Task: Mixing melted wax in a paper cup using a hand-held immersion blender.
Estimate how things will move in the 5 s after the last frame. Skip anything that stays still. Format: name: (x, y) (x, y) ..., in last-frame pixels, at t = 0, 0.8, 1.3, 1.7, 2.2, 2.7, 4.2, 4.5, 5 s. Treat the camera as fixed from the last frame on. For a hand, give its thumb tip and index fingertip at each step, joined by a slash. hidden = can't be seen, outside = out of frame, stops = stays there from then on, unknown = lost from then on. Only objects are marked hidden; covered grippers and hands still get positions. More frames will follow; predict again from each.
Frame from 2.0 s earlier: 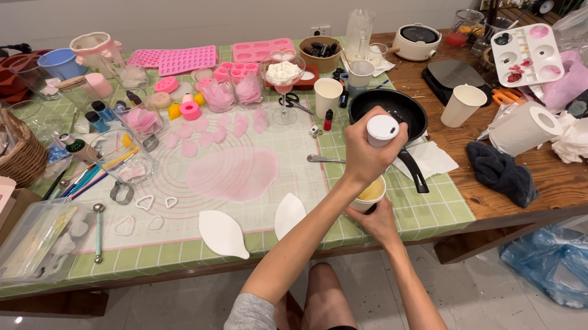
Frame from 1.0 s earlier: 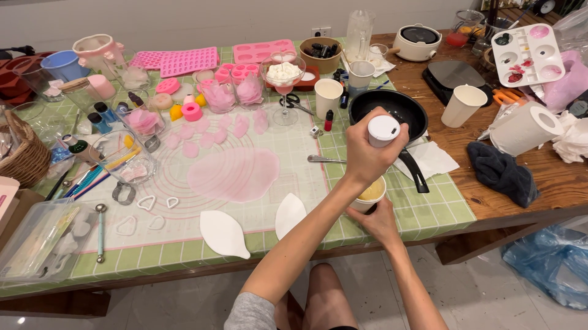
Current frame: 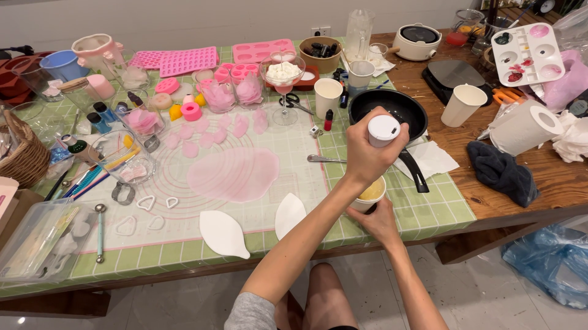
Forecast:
paper cup of yellow wax: (368, 195) (368, 195) (369, 195) (368, 195) (368, 195) (369, 195) (368, 195) (368, 196) (359, 203)
right hand: (345, 208)/(357, 191) (346, 208)/(356, 192) (346, 207)/(356, 192) (346, 208)/(356, 192) (346, 208)/(357, 191) (346, 207)/(357, 192) (346, 207)/(358, 190) (345, 210)/(368, 175) (364, 173)/(370, 152)

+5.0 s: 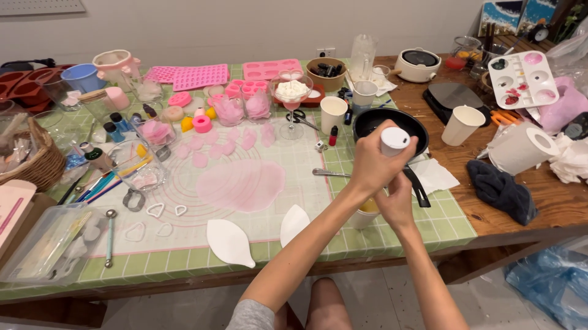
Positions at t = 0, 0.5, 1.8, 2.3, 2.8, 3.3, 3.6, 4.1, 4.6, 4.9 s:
white hand-held blender: (391, 148) (397, 158) (416, 157) (412, 156) (411, 151) (401, 162) (398, 166) (404, 165) (407, 161) (407, 161)
white petal-shaped cutter: (135, 232) (135, 232) (135, 232) (135, 232) (135, 232) (135, 232) (137, 237) (155, 226) (174, 227) (150, 239)
left hand: (416, 141)/(402, 141) (367, 158)/(350, 130) (374, 230)/(353, 199) (373, 230)/(354, 197) (355, 231)/(342, 200) (126, 241)/(123, 230) (149, 240)/(132, 229) (140, 233)/(152, 216) (163, 232)/(167, 214) (142, 235)/(143, 229)
right hand: (369, 184)/(376, 164) (372, 167)/(374, 165) (387, 164)/(390, 168) (384, 164)/(387, 165) (383, 161)/(385, 168) (385, 162)/(390, 169) stops

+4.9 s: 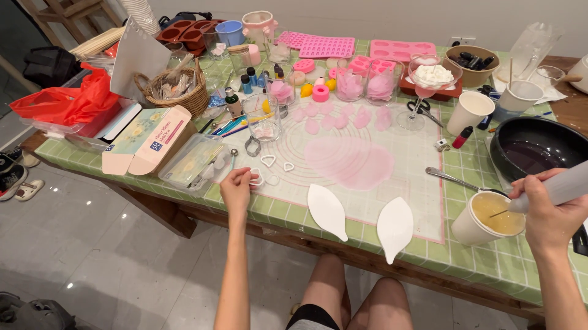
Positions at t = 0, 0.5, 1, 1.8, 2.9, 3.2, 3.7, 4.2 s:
white hand-held blender: (562, 186) (565, 188) (575, 183) (585, 187) (580, 187) (579, 187) (583, 192) (583, 190)
white petal-shaped cutter: (254, 179) (252, 181) (274, 145) (328, 142) stops
left hand: (250, 173)/(251, 169) (257, 190)/(251, 170) (286, 157)/(278, 140) (328, 148)/(327, 135) (326, 150)/(323, 139) (326, 149)/(324, 133) stops

